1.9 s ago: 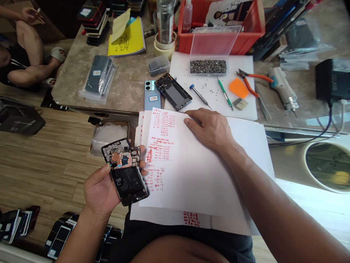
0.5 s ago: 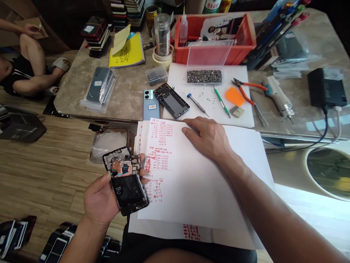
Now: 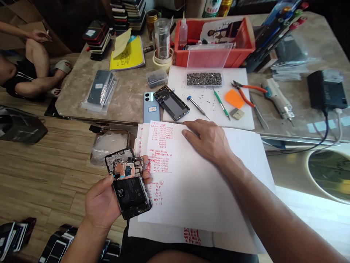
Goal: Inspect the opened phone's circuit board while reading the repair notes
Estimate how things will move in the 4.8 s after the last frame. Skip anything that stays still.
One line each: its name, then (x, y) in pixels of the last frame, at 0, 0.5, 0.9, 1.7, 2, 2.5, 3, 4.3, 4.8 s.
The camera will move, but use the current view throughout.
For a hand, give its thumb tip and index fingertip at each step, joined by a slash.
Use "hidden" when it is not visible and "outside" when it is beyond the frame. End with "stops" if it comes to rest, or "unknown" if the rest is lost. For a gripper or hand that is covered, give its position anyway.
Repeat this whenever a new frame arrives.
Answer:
opened black phone with exposed circuit board: (129, 183) (145, 190) (145, 191) (145, 190) stops
left hand: (113, 174)/(123, 166) (130, 178)/(145, 165) (132, 183)/(148, 168) (132, 181)/(146, 170) (131, 181)/(148, 165) (131, 179)/(149, 164) (131, 178)/(153, 166) stops

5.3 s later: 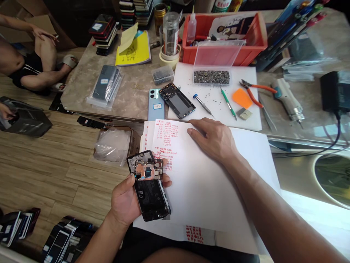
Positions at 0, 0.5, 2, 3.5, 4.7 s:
left hand: (135, 174)/(153, 163) (128, 177)/(145, 158) (129, 174)/(149, 151) (130, 174)/(148, 154) (132, 174)/(149, 156)

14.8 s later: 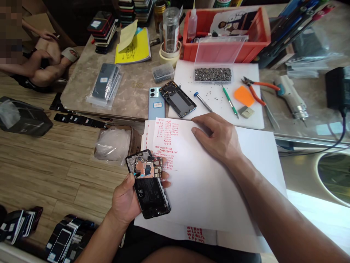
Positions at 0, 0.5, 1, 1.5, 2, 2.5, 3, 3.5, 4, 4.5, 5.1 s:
opened black phone with exposed circuit board: (148, 183) (148, 183) (148, 183) (148, 183) (130, 186) (121, 185) (118, 186) (118, 188) stops
left hand: (133, 173)/(151, 156) (133, 173)/(150, 155) (133, 172)/(150, 157) (133, 173)/(151, 156) (108, 177)/(129, 159) (102, 180)/(117, 153) (97, 180)/(117, 155) (98, 182)/(117, 156) (97, 182)/(115, 153) (92, 178)/(116, 153) (92, 185)/(105, 175)

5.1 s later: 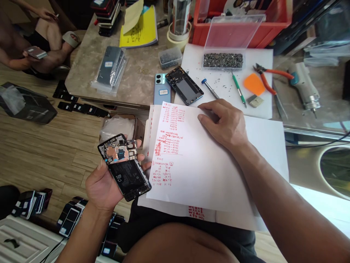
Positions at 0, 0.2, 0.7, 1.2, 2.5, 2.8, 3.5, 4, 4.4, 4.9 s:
left hand: (102, 160)/(114, 153) (104, 160)/(117, 147) (105, 159)/(120, 133) (105, 160)/(119, 133) (104, 159)/(118, 134) (104, 159)/(117, 134) (105, 159)/(118, 134) (105, 160)/(120, 135) (107, 159)/(122, 133) (112, 156)/(128, 141)

